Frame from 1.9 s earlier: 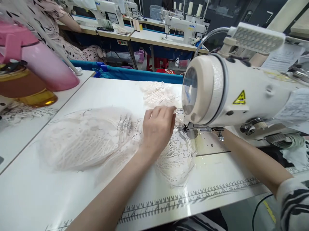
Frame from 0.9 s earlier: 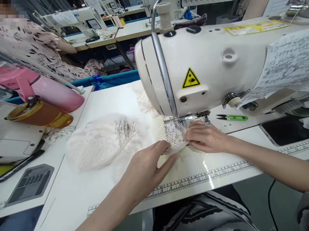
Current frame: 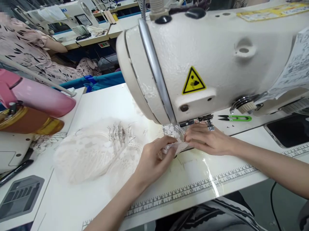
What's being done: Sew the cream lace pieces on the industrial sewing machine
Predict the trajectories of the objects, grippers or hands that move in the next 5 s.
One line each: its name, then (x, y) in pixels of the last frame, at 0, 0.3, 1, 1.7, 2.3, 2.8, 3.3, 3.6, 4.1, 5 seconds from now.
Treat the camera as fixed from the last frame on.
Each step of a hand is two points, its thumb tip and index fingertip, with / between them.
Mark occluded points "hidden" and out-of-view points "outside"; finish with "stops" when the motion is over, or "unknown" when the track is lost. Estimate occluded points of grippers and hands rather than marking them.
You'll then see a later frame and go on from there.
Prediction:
cream lace piece: (173, 139) (173, 138) (174, 140) (174, 140) (174, 139) (175, 138) (181, 146) (181, 146) (181, 147) (176, 142)
left hand: (175, 145)/(178, 145) (179, 151)/(181, 154) (187, 160)/(182, 158) (180, 151)/(182, 148) (178, 149)/(183, 149) (178, 150)/(185, 147) (181, 152)/(185, 134) (182, 152)/(185, 134) (183, 151)/(185, 133) (170, 150)/(180, 137)
right hand: (189, 146)/(187, 144) (195, 138)/(189, 142) (199, 138)/(193, 146) (194, 148)/(193, 150) (192, 143)/(189, 145) (192, 145)/(189, 146) (192, 139)/(186, 140) (192, 139)/(187, 140) (192, 137)/(187, 139) (189, 140)/(182, 144)

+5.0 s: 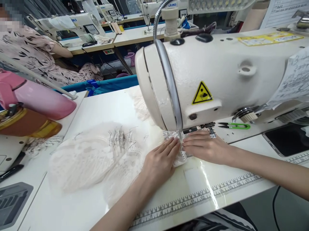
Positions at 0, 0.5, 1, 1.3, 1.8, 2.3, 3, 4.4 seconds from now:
cream lace piece: (178, 149) (177, 147) (179, 146) (176, 141) (174, 139) (170, 136) (166, 135) (170, 136)
left hand: (171, 157)/(181, 144) (168, 154)/(180, 140) (177, 153)/(182, 138) (179, 152)/(183, 137) (179, 151)/(187, 138) (173, 151)/(182, 140) (177, 151)/(181, 137) (181, 152)/(187, 141)
right hand: (190, 147)/(184, 151) (190, 145)/(182, 147) (193, 138)/(186, 140) (198, 132)/(189, 141) (191, 135)/(183, 136) (190, 142)/(182, 144) (189, 142)/(183, 146) (195, 133)/(189, 138)

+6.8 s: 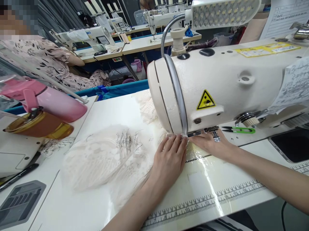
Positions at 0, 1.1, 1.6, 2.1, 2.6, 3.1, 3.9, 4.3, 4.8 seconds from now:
cream lace piece: (130, 178) (130, 178) (130, 178) (130, 178) (144, 174) (188, 153) (187, 168) (181, 171) (187, 158)
left hand: (185, 150)/(187, 138) (184, 150)/(185, 138) (185, 150)/(185, 137) (182, 153)/(186, 140) (141, 206)/(150, 193) (181, 138)/(181, 139) (183, 145)/(182, 150) (182, 141)/(181, 140) (186, 154)/(190, 141)
right hand: (196, 135)/(190, 140) (189, 149)/(186, 138) (190, 146)/(187, 136) (195, 141)/(195, 134) (198, 142)/(196, 138) (200, 135)/(196, 132) (196, 145)/(192, 146) (204, 144)/(195, 151) (200, 141)/(193, 143)

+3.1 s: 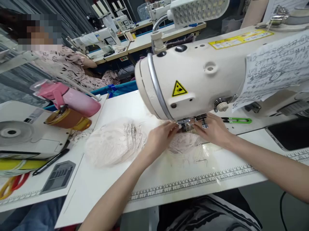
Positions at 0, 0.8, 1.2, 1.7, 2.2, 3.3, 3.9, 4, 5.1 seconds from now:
cream lace piece: (182, 140) (179, 152) (176, 155) (181, 144) (181, 140) (175, 144) (179, 138) (178, 136) (181, 139)
left hand: (177, 128)/(178, 129) (177, 134)/(178, 138) (179, 130)/(178, 130) (181, 141)/(186, 130) (180, 138)/(183, 128) (177, 165)/(167, 155) (179, 150)/(180, 139) (174, 140)/(181, 141) (176, 144)/(184, 131)
right hand: (194, 124)/(191, 122) (189, 133)/(186, 134) (198, 133)/(190, 139) (194, 130)/(188, 133) (194, 132)/(186, 131) (192, 138)/(188, 143) (191, 139)/(187, 143) (192, 139)/(188, 143) (193, 133)/(187, 139)

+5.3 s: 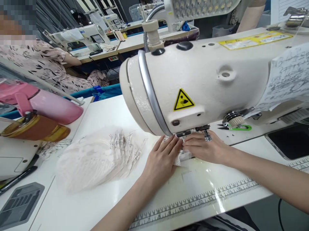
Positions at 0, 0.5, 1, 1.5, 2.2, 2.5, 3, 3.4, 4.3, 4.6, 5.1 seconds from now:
cream lace piece: (180, 151) (181, 151) (181, 150) (175, 150) (176, 148) (177, 147) (175, 141) (173, 140) (175, 144) (172, 145) (172, 144)
left hand: (174, 156)/(182, 141) (175, 155)/(182, 139) (174, 153)/(183, 139) (168, 154)/(179, 141) (173, 154)/(178, 138) (175, 153)/(178, 138) (177, 152)/(181, 139) (177, 151)/(181, 139) (170, 152)/(175, 141) (173, 156)/(175, 158) (177, 158)/(177, 164)
right hand: (193, 143)/(187, 149) (190, 143)/(187, 147) (191, 141)/(187, 145) (188, 147)/(180, 148) (192, 143)/(184, 148) (194, 141)/(185, 144) (193, 140)/(185, 140) (193, 137)/(185, 138) (184, 151)/(185, 152) (188, 157)/(183, 157) (188, 159)/(186, 159)

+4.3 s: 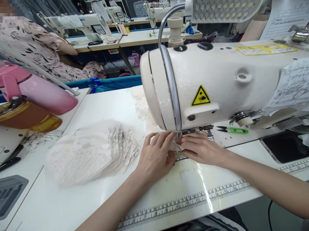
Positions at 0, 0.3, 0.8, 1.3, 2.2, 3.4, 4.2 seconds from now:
cream lace piece: (176, 142) (173, 143) (173, 142) (169, 139) (176, 149) (175, 145) (172, 139)
left hand: (170, 150)/(176, 139) (173, 154)/(175, 156) (178, 156)/(177, 162) (178, 159)/(183, 149) (174, 157)/(182, 141) (179, 155)/(185, 141) (173, 150)/(176, 144)
right hand: (184, 149)/(185, 150) (188, 155)/(183, 155) (189, 158)/(186, 158) (188, 156)/(184, 159) (186, 155)/(181, 158) unknown

